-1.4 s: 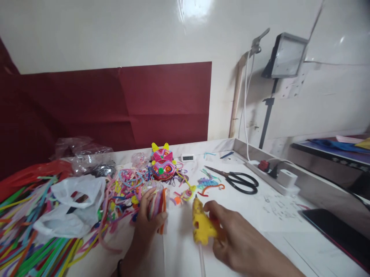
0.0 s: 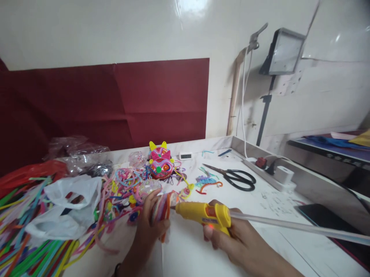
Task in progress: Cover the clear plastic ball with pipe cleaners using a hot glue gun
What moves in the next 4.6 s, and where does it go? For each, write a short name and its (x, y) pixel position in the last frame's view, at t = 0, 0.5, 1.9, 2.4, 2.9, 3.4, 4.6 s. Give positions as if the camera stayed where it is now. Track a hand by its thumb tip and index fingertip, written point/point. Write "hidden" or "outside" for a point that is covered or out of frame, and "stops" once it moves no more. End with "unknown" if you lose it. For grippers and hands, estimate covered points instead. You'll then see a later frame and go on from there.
ball wrapped in colorful pipe cleaners: (161, 211) (162, 211) (161, 211) (163, 212) (162, 211) (162, 210) (176, 225)
yellow hot glue gun: (206, 214) (207, 217) (206, 222) (208, 213) (210, 214) (190, 244) (196, 259)
left hand: (166, 218)/(158, 191) (166, 218)/(159, 191) (166, 219)/(158, 191) (167, 221)/(160, 192) (166, 219)/(159, 191) (165, 221)/(155, 191) (175, 241)/(170, 203)
right hand: (203, 224)/(211, 239) (205, 227)/(208, 236) (204, 233)/(207, 238) (206, 223)/(208, 227) (206, 222)/(210, 225) (202, 263)/(192, 236) (197, 222)/(198, 230)

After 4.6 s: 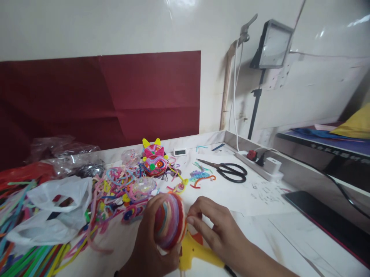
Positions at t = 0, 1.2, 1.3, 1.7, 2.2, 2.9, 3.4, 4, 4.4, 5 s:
ball wrapped in colorful pipe cleaners: (169, 221) (173, 219) (173, 219) (172, 221) (172, 221) (171, 220) (167, 216) (160, 208) (153, 204) (151, 203)
yellow hot glue gun: (192, 249) (192, 249) (192, 249) (192, 249) (192, 249) (192, 249) (192, 249) (192, 249) (186, 245) (203, 203)
left hand: (169, 236)/(163, 199) (175, 234)/(165, 196) (176, 232)/(165, 196) (177, 227)/(165, 196) (180, 229)/(164, 196) (183, 228)/(166, 195) (172, 226)/(162, 192) (166, 214)/(154, 189) (158, 207)/(145, 187) (156, 206)/(145, 187)
right hand: (190, 216)/(191, 225) (185, 232)/(195, 211) (184, 232)/(194, 212) (180, 238)/(191, 218) (182, 238)/(192, 218) (179, 243)/(190, 218) (183, 223)/(184, 212) (194, 248)/(192, 237) (206, 261)/(186, 240) (204, 223)/(201, 200)

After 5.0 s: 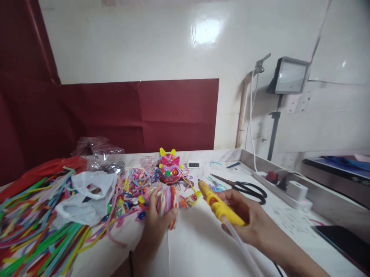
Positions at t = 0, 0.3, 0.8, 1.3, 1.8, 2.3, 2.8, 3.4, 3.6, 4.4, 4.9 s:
ball wrapped in colorful pipe cleaners: (167, 202) (168, 202) (170, 203) (171, 204) (171, 204) (171, 205) (171, 205) (163, 201) (165, 201) (181, 216) (184, 216)
yellow hot glue gun: (219, 207) (215, 206) (213, 206) (214, 206) (214, 205) (214, 205) (216, 211) (200, 227) (197, 244) (204, 256) (204, 256)
left hand: (172, 205)/(163, 187) (175, 207)/(163, 187) (176, 210)/(165, 187) (177, 211)/(165, 187) (177, 211)/(165, 187) (177, 210)/(166, 187) (175, 211)/(166, 188) (167, 205)/(158, 184) (172, 208)/(158, 183) (188, 227)/(172, 192) (191, 230)/(173, 194)
right hand: (220, 226)/(217, 205) (219, 225)/(211, 225) (218, 221)/(213, 229) (219, 221)/(216, 231) (221, 218)/(218, 232) (220, 219)/(219, 232) (220, 231)/(217, 227) (216, 244)/(205, 223) (213, 263)/(197, 236) (194, 229)/(193, 234) (195, 227)/(197, 240)

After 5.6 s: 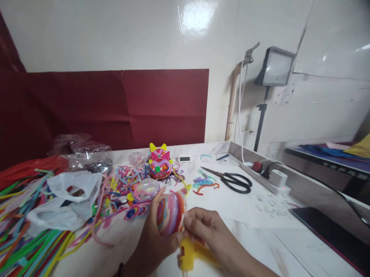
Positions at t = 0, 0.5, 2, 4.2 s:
ball wrapped in colorful pipe cleaners: (171, 214) (176, 220) (170, 212) (159, 207)
yellow hot glue gun: (190, 252) (190, 252) (190, 252) (188, 228)
left hand: (177, 230)/(163, 191) (182, 240)/(169, 193) (169, 220)/(168, 192) (161, 217)/(164, 190)
right hand: (183, 217)/(184, 231) (184, 214)/(193, 229) (198, 232)/(194, 234) (186, 234)/(195, 238)

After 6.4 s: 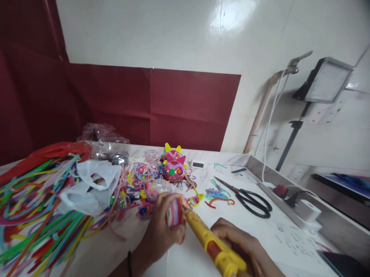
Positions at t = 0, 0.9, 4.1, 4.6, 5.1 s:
ball wrapped in colorful pipe cleaners: (175, 214) (176, 215) (176, 214) (170, 209) (183, 225)
yellow hot glue gun: (213, 246) (222, 222) (213, 246) (206, 244) (215, 265)
left hand: (176, 223)/(181, 197) (176, 226)/(182, 198) (177, 224)/(181, 198) (172, 216)/(174, 191) (181, 238)/(192, 207)
right hand: (216, 264)/(215, 255) (241, 257)/(221, 242) (214, 267)/(210, 243) (228, 268)/(216, 248) (215, 225)/(209, 226)

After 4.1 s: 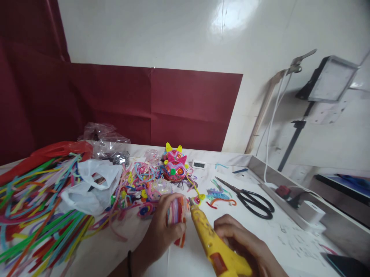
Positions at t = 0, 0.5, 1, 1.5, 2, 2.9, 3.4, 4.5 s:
ball wrapped in colorful pipe cleaners: (177, 214) (171, 209) (184, 225) (197, 241) (197, 247) (197, 243) (196, 241) (194, 239)
yellow hot glue gun: (215, 248) (207, 245) (217, 267) stops
left hand: (178, 224)/(182, 198) (173, 216)/(175, 192) (182, 238)/(194, 208) (190, 259)/(209, 228) (192, 265)/(212, 233) (192, 259)/(206, 226) (189, 256)/(206, 225) (187, 257)/(202, 224)
right hand: (216, 269)/(212, 244) (230, 270)/(218, 249) (217, 226)/(211, 227) (210, 236)/(214, 243) (208, 245)/(214, 251) (210, 249)/(206, 227) (208, 246)/(204, 227) (202, 248)/(201, 233)

